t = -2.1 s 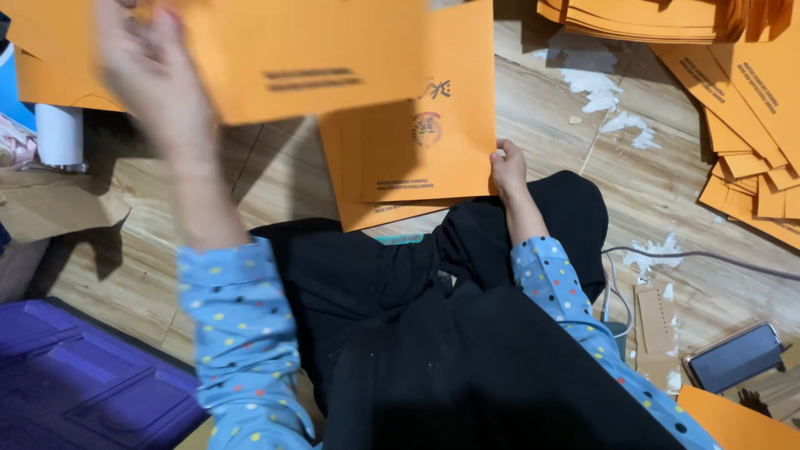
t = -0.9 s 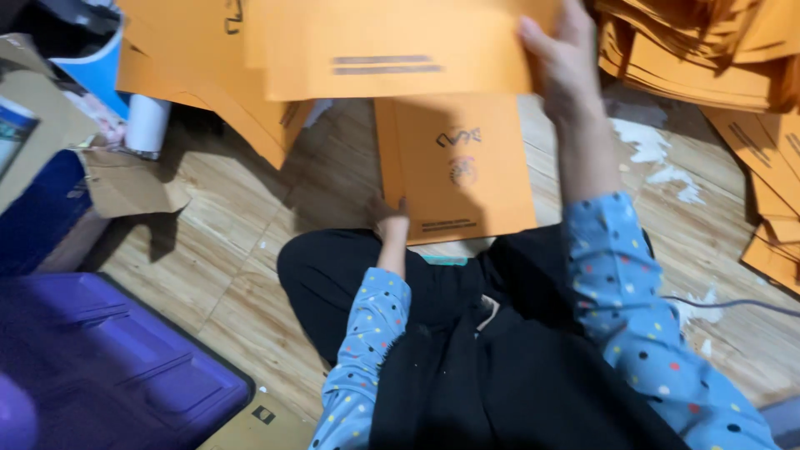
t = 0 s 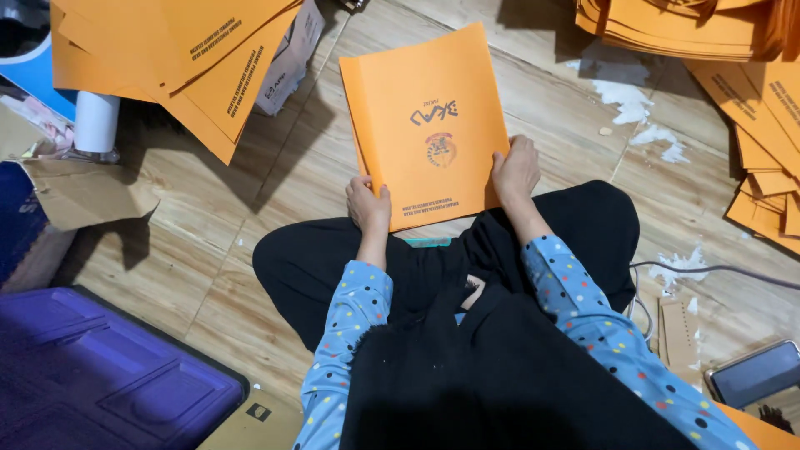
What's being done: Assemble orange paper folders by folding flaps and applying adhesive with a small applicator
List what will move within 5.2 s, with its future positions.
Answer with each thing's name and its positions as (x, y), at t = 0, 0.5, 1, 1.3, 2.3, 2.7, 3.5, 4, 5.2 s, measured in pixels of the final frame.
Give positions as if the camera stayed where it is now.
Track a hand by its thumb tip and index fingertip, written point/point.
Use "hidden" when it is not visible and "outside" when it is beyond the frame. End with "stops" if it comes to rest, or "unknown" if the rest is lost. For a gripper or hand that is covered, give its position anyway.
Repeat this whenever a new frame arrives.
orange printed folder: (429, 129) (447, 115) (383, 75) (328, 63) (499, 49) (411, 37) (215, 9) stops
orange printed folder: hidden hidden hidden hidden (431, 170) (425, 128) (420, 122) (439, 102) (453, 99)
left hand: (384, 188)/(369, 182) (379, 157)/(376, 148) (284, 46)/(288, 27) (164, 33)/(113, 19) (377, 183)/(355, 179) (381, 185)/(356, 180) (382, 186)/(368, 182) (379, 171)/(356, 156) (377, 67)/(372, 67)
right hand: (496, 154)/(510, 145) (509, 153)/(508, 156) (497, 160)/(496, 165) (491, 177)/(493, 157) (570, 89)/(603, 61) unknown

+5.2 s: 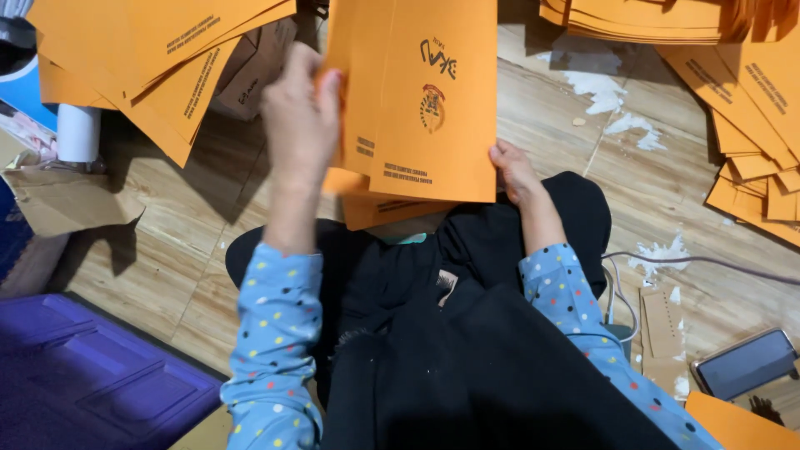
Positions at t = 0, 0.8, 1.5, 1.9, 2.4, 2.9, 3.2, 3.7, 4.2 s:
orange printed folder: (419, 100) (428, 129) outside (320, 7) (227, 14) stops
orange printed folder: hidden hidden (413, 144) (408, 130) (404, 128) (436, 110) (444, 130) (440, 130) (428, 96)
left hand: (328, 72)/(322, 71) (357, 174)/(346, 166) (368, 177)/(343, 174) (365, 188)/(348, 183) (367, 188)/(343, 181) (367, 177)/(350, 170) (386, 196)/(376, 170) (382, 175)/(378, 172) (341, 91)/(340, 86)
right hand: (488, 150)/(481, 139) (509, 139)/(494, 154) (588, 31)/outside unknown

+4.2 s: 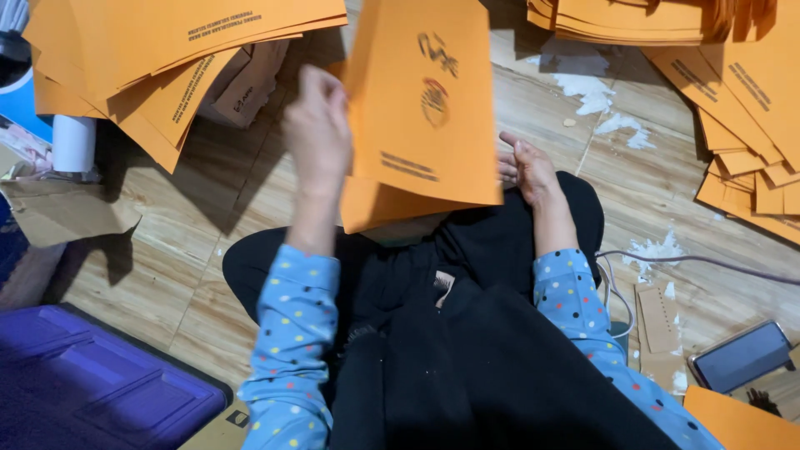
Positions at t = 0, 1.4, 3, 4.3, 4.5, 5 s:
orange printed folder: (422, 100) (415, 97) outside (228, 19) stops
orange printed folder: hidden hidden (407, 126) (429, 135) (428, 134) (432, 108)
left hand: (338, 97)/(337, 93) (305, 109)/(297, 106) (349, 184)/(331, 178) (373, 196)/(351, 165) (372, 199)/(354, 169) (349, 103)/(346, 103)
right hand: (512, 143)/(501, 136) (490, 141)/(472, 162) outside (497, 152)/(496, 144) stops

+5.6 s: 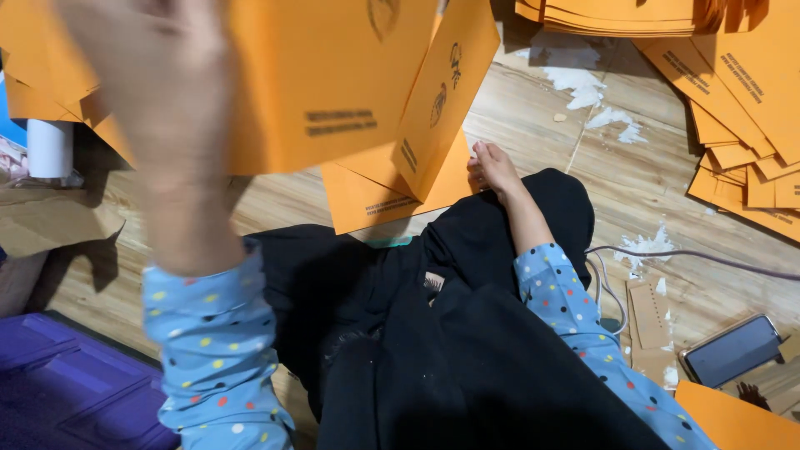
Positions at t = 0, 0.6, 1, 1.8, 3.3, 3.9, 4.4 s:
orange printed folder: (325, 75) (390, 79) (411, 116) (396, 97) (220, 49) stops
orange printed folder: hidden hidden hidden hidden (386, 140) (395, 142) (415, 119)
left hand: (222, 5)/(213, 43) (273, 41)/(271, 22) (332, 107)/(332, 94) (330, 151)/(320, 141) (357, 193)/(331, 184) (347, 196)/(331, 193) (368, 143)/(359, 142)
right hand: (478, 141)/(473, 152) (486, 138)/(477, 150) (461, 159)/(467, 149) (424, 166)/(449, 143) (463, 151)/(471, 147) (467, 152)/(475, 153) (484, 137)/(484, 138)

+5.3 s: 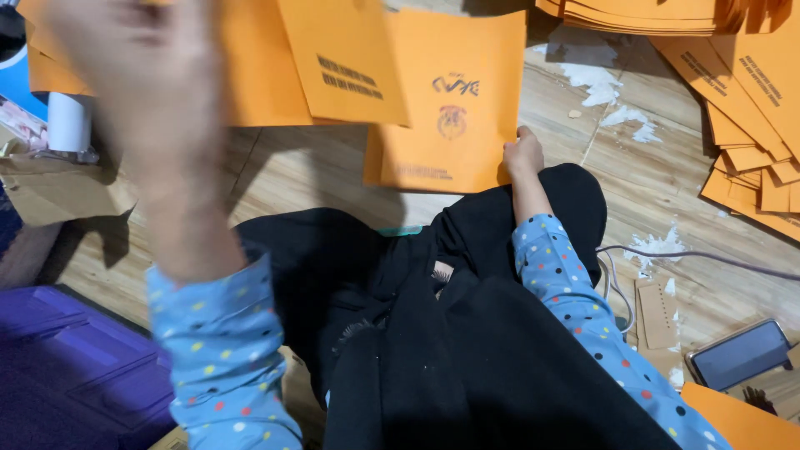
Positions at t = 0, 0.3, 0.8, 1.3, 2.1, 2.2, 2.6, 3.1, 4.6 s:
orange printed folder: (312, 56) (389, 61) (432, 120) (423, 140) (248, 8) (248, 8) (319, 24) (405, 112) hidden
stack of orange folders: (448, 112) (420, 162) (385, 132) (348, 99) (390, 112) (385, 110) (396, 137) (392, 118) (415, 107)
left hand: outside outside/(245, 20) (350, 144)/(350, 146) (373, 192)/(377, 193) (347, 179)/(327, 170) (349, 185)/(328, 167) (321, 155)/(326, 162) (320, 155)/(330, 160) (317, 152)/(329, 153)
right hand: (514, 146)/(513, 140) (489, 154)/(492, 149) (500, 134)/(498, 142) (520, 119)/(500, 133) (422, 60)/(432, 69) (384, 12)/(386, 34) (413, 56)/(427, 31) (472, 170)/(481, 147) (517, 148)/(526, 135)

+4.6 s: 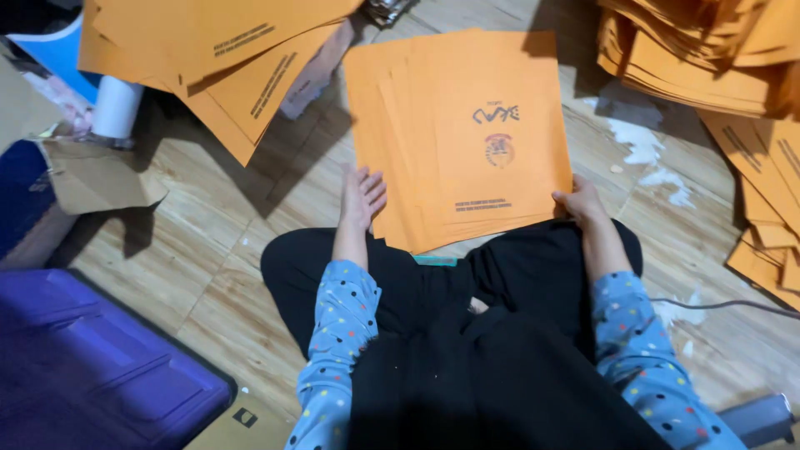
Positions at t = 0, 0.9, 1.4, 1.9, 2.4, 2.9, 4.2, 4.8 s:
stack of orange folders: (460, 138) (434, 138) (460, 140) (470, 130) (476, 219) (458, 188) (465, 136) (467, 123)
fanned bunch of orange folders: (231, 63) (231, 63) (231, 63) (233, 41) (405, 93) (463, 143) hidden hidden
left hand: (357, 168)/(365, 169) (375, 181)/(361, 180) (400, 188)/(379, 180) (393, 175)/(379, 169) (304, 181)/(337, 154) (392, 190)/(378, 167) (394, 162)/(380, 163) (401, 151)/(371, 152)
right hand: (551, 190)/(560, 179) (499, 179)/(516, 173) (506, 153)/(533, 128) (325, 12)/(330, 26) (490, 135)/(504, 140) (524, 192)/(541, 191) (516, 149)/(530, 153) (531, 176)/(543, 155)

